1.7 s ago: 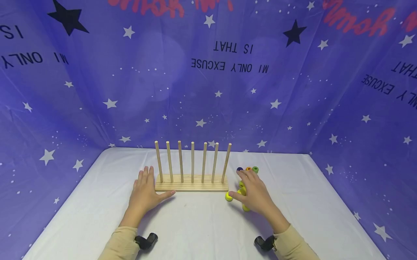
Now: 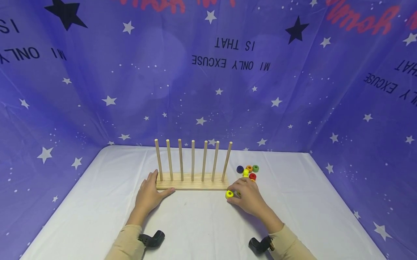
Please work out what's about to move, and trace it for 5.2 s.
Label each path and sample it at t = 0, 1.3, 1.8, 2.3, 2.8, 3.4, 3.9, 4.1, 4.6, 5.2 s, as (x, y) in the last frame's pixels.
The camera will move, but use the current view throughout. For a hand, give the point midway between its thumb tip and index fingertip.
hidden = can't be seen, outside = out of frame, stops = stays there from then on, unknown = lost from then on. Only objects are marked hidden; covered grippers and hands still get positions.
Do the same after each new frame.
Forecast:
yellow wooden bead: (229, 194) (230, 192) (231, 187) (238, 176) (247, 155) (244, 137) (227, 128) (214, 127) (177, 132) (160, 135)
right hand: (227, 196) (227, 194) (229, 189) (236, 177) (245, 156) (242, 136) (224, 128) (211, 127) (173, 132) (156, 136)

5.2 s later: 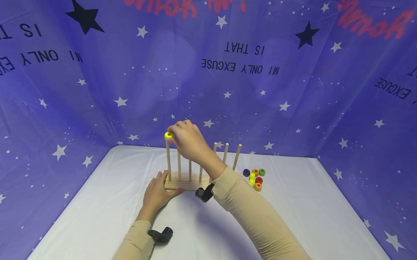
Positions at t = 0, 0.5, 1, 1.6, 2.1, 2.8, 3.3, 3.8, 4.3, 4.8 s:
yellow wooden bead: (169, 136) (167, 136) (167, 138) (167, 139) (166, 140) (170, 179) stops
right hand: (165, 137) (163, 137) (162, 138) (163, 139) (165, 140) (174, 135) (206, 126) (240, 133) (253, 149) (249, 177)

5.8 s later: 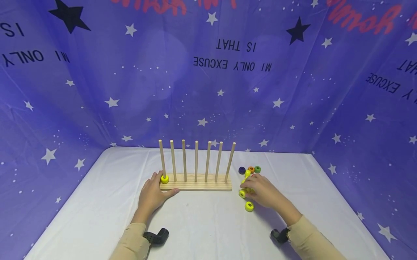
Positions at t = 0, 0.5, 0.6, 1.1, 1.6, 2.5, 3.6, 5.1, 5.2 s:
yellow wooden bead: (242, 194) (241, 193) (241, 193) (238, 194) (238, 194) (245, 169) (231, 127) (160, 138) (159, 138)
right hand: (243, 194) (240, 195) (239, 195) (236, 197) (235, 198) (242, 171) (228, 128) (154, 140) (154, 141)

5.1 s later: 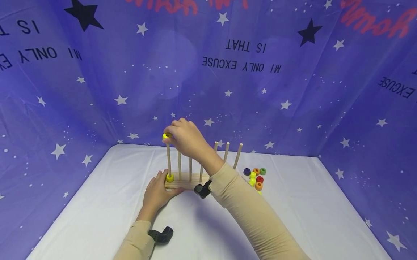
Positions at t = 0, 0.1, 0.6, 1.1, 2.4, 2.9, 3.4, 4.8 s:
yellow wooden bead: (167, 136) (166, 137) (166, 138) (167, 141) (171, 174) stops
right hand: (162, 139) (162, 140) (161, 142) (163, 144) (172, 135) (206, 136) (243, 149) (253, 205)

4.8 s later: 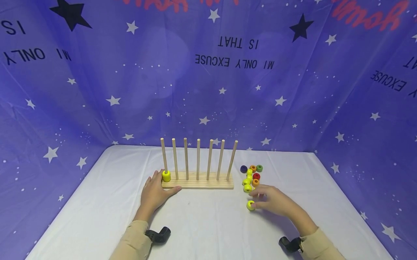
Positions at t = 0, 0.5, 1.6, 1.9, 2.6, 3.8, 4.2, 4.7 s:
yellow wooden bead: (250, 205) (251, 205) (256, 189) (258, 171) (251, 139) (192, 126) (169, 129) (163, 134)
right hand: (249, 202) (249, 208) (253, 191) (254, 172) (248, 141) (189, 128) (164, 130) (157, 135)

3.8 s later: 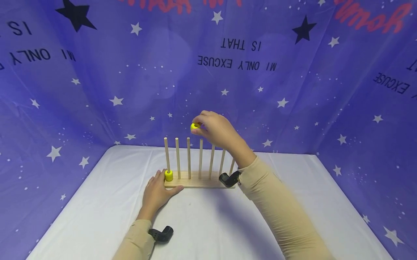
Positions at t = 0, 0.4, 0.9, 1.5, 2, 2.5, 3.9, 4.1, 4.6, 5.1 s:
yellow wooden bead: (195, 127) (171, 129) (165, 134) (165, 138) (165, 138) (164, 141) (169, 170) stops
right hand: (191, 129) (167, 131) (160, 136) (160, 141) (160, 142) (161, 141) (226, 141) (239, 146) (255, 163) (252, 180)

